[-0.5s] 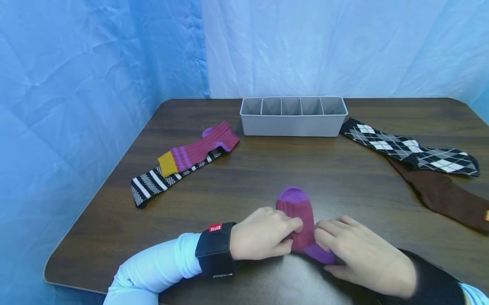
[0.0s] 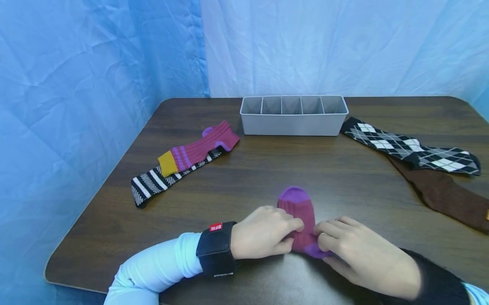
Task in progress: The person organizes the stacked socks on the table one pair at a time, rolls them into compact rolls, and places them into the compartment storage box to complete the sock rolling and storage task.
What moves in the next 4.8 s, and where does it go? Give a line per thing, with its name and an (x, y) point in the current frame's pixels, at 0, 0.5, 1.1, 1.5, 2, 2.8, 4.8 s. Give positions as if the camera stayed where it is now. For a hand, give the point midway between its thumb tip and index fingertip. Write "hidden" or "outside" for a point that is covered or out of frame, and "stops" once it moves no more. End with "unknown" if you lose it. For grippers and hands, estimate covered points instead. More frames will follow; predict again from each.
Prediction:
magenta socks with yellow cuff and purple toe: (304, 227) (309, 228) (308, 231) (305, 243) (304, 249) (307, 245) hidden
left hand: (291, 236) (295, 233) (293, 236) (291, 246) (295, 246) (294, 242) unknown
right hand: (319, 258) (318, 243) (316, 235) (309, 254) (308, 259) (312, 243) unknown

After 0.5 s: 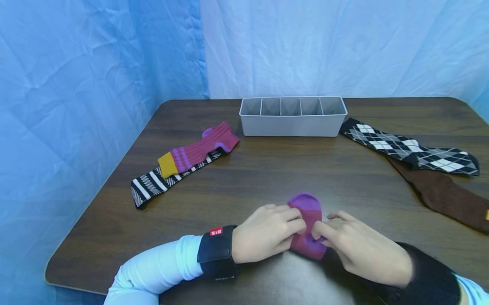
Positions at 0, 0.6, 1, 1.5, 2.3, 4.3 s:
magenta socks with yellow cuff and purple toe: (308, 229) (307, 232) (305, 243) (304, 249) (306, 246) hidden
left hand: (295, 234) (293, 236) (291, 246) (294, 247) (294, 243) unknown
right hand: (317, 244) (316, 235) (308, 254) (307, 260) (312, 243) unknown

